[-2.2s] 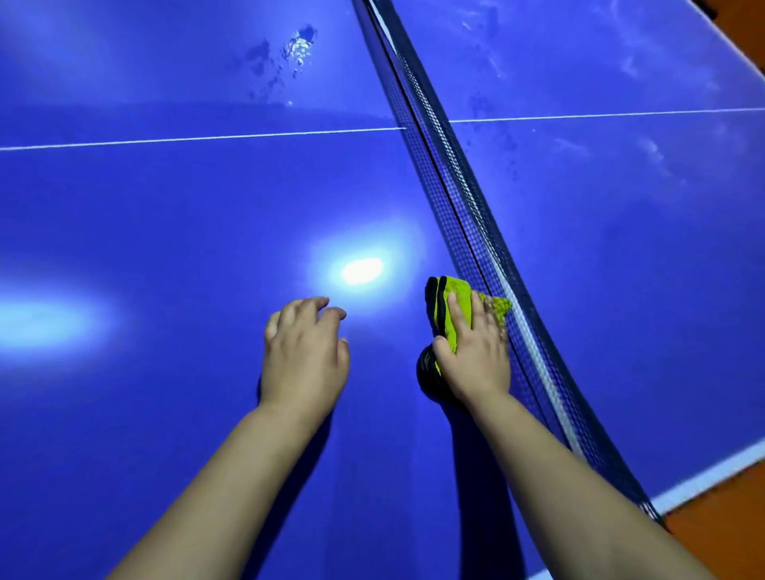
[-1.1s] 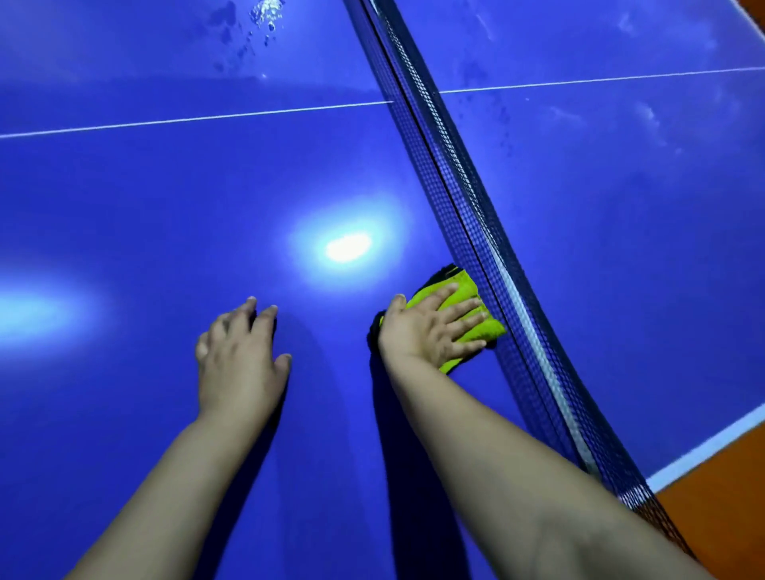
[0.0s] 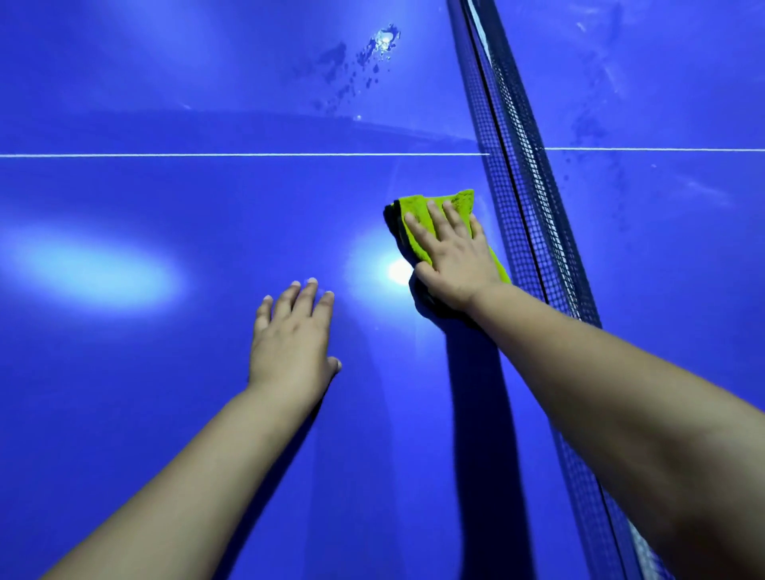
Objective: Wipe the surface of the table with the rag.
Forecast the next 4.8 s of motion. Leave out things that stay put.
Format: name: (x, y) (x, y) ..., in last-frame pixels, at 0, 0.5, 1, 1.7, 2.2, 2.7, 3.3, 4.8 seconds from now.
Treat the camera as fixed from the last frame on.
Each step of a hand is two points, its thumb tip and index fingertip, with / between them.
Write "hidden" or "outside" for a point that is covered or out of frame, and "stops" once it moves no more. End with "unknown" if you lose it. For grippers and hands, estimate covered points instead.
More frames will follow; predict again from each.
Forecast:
yellow-green and black rag: (445, 242) (477, 443) outside (414, 390) (389, 186) (339, 232) (348, 578) (290, 196)
left hand: (339, 345)/(324, 276) (281, 476)/(285, 448) outside (242, 402)/(209, 300) (249, 388)/(204, 287) (248, 386)/(213, 283) (181, 445)/(156, 362) (138, 380)/(98, 279)
right hand: (421, 261)/(410, 212) (453, 477)/(446, 402) outside (361, 363)/(422, 331) (345, 188)/(379, 152) (320, 263)/(305, 216) outside/(320, 523) (250, 195)/(286, 160)

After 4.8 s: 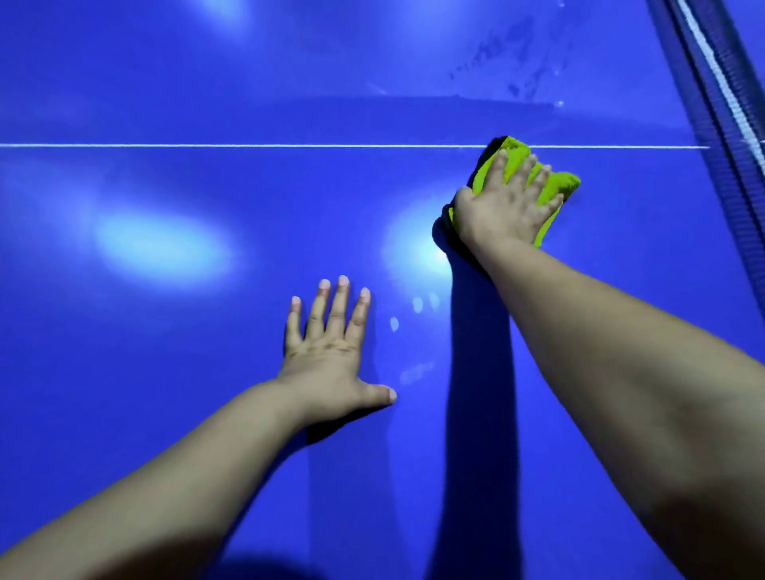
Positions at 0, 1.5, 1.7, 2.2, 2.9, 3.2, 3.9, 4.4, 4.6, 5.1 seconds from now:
yellow-green and black rag: (512, 195) outside outside (414, 275) (320, 250) (316, 430) outside (243, 457) (254, 332) (217, 170)
left hand: (395, 385)/(361, 283) (230, 519)/(224, 434) (224, 468)/(209, 378) (225, 433)/(225, 321) (227, 428)/(231, 320) (219, 432)/(216, 358) outside (17, 510)/(12, 424) (43, 458)/(27, 352) (57, 447)/(58, 341)
right hand: (470, 193)/(507, 154) outside (357, 569)/(441, 560) (370, 255)/(429, 231) (305, 296)/(278, 239) (299, 478)/(264, 400) outside (200, 431)/(266, 401) (210, 317)/(268, 282) (179, 197)/(186, 142)

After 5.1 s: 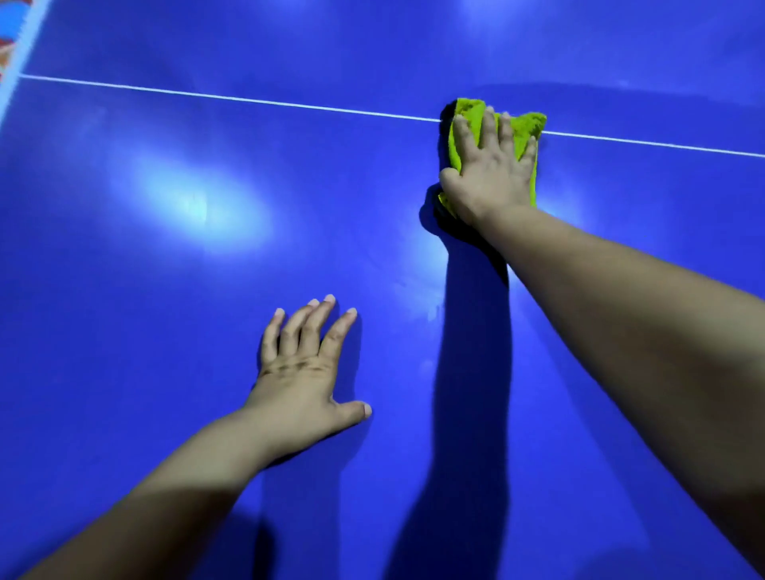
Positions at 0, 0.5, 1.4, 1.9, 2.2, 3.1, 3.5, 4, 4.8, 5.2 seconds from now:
yellow-green and black rag: (491, 155) (444, 345) outside (358, 411) (383, 266) (287, 349) outside outside outside outside
left hand: (371, 409)/(352, 307) (366, 407)/(347, 317) outside/(143, 562) (159, 449)/(153, 365) (186, 405)/(186, 297) (174, 405)/(166, 322) outside/(74, 516) outside outside outside
right hand: (449, 178)/(456, 124) (423, 390)/(394, 317) outside (311, 381)/(382, 357) (336, 238)/(398, 213) (267, 395)/(244, 324) outside outside outside outside

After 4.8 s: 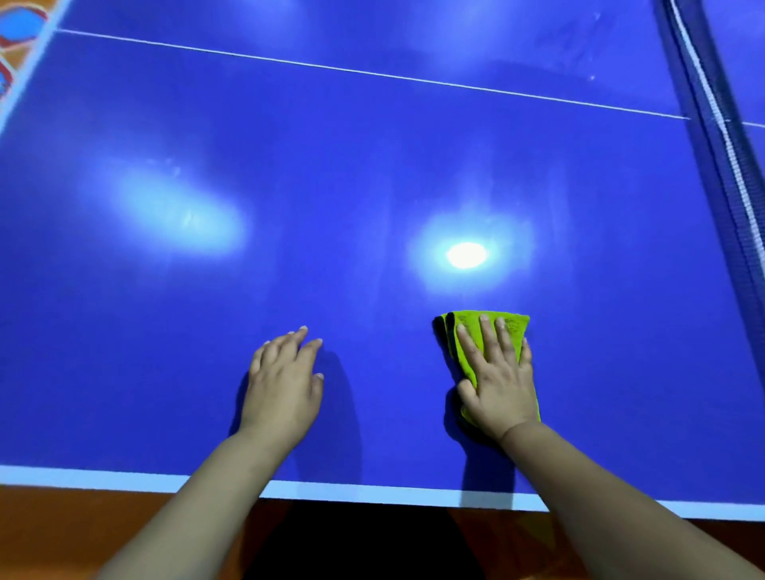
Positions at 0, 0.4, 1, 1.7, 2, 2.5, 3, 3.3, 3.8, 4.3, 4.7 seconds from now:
yellow-green and black rag: (489, 362) (334, 390) (141, 295) (144, 166) (215, 171) (400, 182) (566, 202) (651, 210) (693, 260) (457, 260) (375, 389)
left hand: (311, 373)/(311, 340) (205, 390)/(198, 355) (64, 346)/(47, 319) (119, 267)/(98, 244) (179, 254)/(162, 229) (354, 211)/(344, 187) (513, 216)/(506, 192) (566, 228)/(562, 204) (536, 266)/(529, 241) (367, 341)/(353, 314) (306, 448)/(288, 416)
right hand: (464, 382)/(461, 327) (307, 432)/(285, 371) (138, 324)/(97, 297) (129, 180)/(108, 144) (199, 186)/(191, 146) (382, 194)/(384, 153) (554, 209)/(562, 169) (634, 218)/(645, 182) (655, 265)/(680, 233) (430, 273)/(433, 226) (351, 420)/(333, 363)

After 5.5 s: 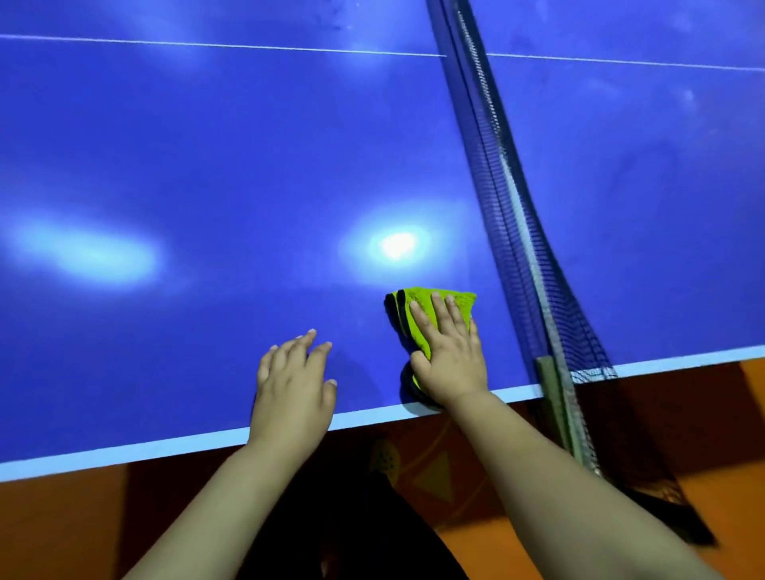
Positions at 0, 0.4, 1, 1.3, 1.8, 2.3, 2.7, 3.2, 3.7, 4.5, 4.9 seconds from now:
yellow-green and black rag: (433, 335) (516, 394) (757, 439) outside (757, 385) (619, 353) (599, 316) (552, 199) (522, 111) (583, 145) (614, 242)
left hand: (324, 390)/(322, 354) (412, 385)/(415, 349) (569, 376)/(580, 333) (677, 375)/(687, 334) (676, 373)/(664, 333) (615, 329)/(597, 298) (592, 279)/(577, 250) (572, 217)/(560, 191) (555, 180)/(545, 158) (601, 255)/(590, 232) (635, 344)/(620, 321)
right hand: (420, 354)/(415, 300) (495, 409)/(493, 358) outside outside outside/(729, 362) (627, 387)/(582, 360) (605, 339)/(562, 319) (559, 217)/(523, 203) (526, 118)/(496, 106) (581, 161)/(556, 137) (609, 267)/(582, 239)

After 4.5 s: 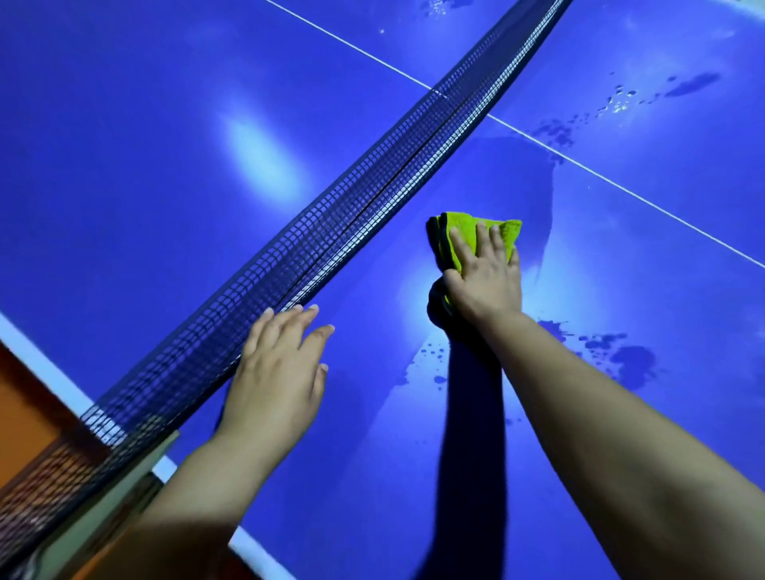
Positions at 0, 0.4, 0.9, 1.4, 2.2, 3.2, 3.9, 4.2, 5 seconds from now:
yellow-green and black rag: (473, 261) (367, 384) (319, 536) (452, 343) (618, 208) (450, 527) outside (555, 511) (656, 237)
left hand: (311, 375)/(317, 336) (201, 500)/(209, 454) (221, 546)/(233, 496) (399, 410)/(404, 364) (499, 330)/(503, 299) outside/(333, 535) outside/(403, 571) (490, 558)/(499, 495) (641, 381)/(639, 341)
right hand: (447, 275)/(451, 232) (329, 404)/(333, 347) outside/(263, 525) (460, 360)/(428, 316) (606, 221)/(602, 186) (424, 570)/(407, 482) outside (556, 537)/(524, 463) (648, 244)/(641, 210)

